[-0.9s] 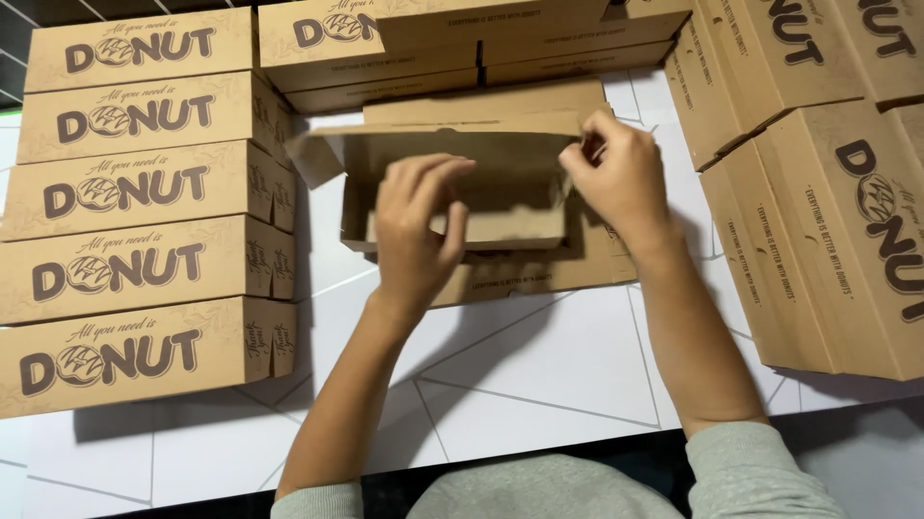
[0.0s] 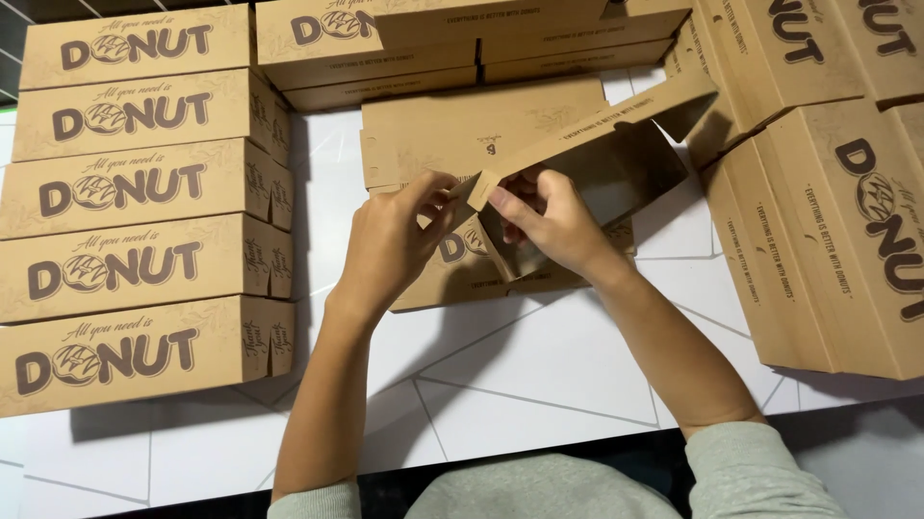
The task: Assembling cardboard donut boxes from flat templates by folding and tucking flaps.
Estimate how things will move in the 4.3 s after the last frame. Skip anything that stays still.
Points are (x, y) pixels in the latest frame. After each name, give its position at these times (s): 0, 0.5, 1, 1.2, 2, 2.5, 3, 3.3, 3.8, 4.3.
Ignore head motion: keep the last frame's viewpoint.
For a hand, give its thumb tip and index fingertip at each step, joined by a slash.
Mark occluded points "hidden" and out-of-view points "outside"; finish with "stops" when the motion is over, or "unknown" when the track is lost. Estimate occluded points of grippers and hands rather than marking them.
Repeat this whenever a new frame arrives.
brown cardboard donut box: (577, 176) (582, 176) (585, 175) (583, 175) (473, 179) (478, 178) (481, 177) (482, 178) (479, 178) (491, 183)
left hand: (454, 209)/(454, 191) (461, 199)/(467, 183) (467, 199)/(468, 186) (474, 205)/(470, 190) (344, 167)/(340, 156) (344, 171)/(343, 154) (352, 182)/(350, 152) (352, 177)/(351, 145) (347, 179)/(355, 149) (406, 169)/(391, 148)
right hand: (493, 193)/(500, 208) (487, 195)/(496, 188) (492, 193)/(495, 184) (490, 197)/(495, 186) (576, 154)/(618, 54) (617, 145)/(597, 116) (619, 147)/(606, 117) (616, 146)/(611, 102) (616, 152)/(583, 117) (597, 145)/(579, 129)

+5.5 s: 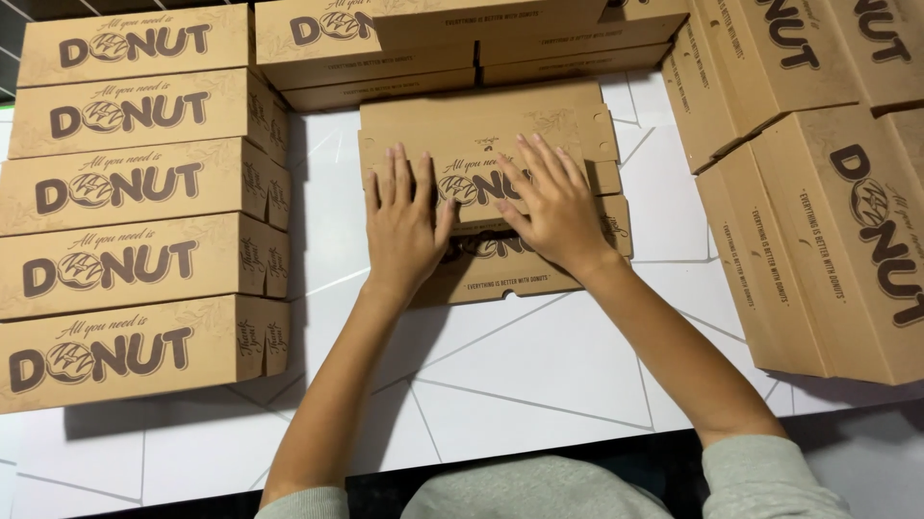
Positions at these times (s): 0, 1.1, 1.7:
brown cardboard donut box: (484, 187) (488, 169) (473, 169)
left hand: (453, 200)/(427, 155) (371, 199)/(389, 178) (466, 193)/(444, 196)
right hand: (494, 204)/(496, 158) (601, 172)/(606, 139) (589, 183)/(574, 174)

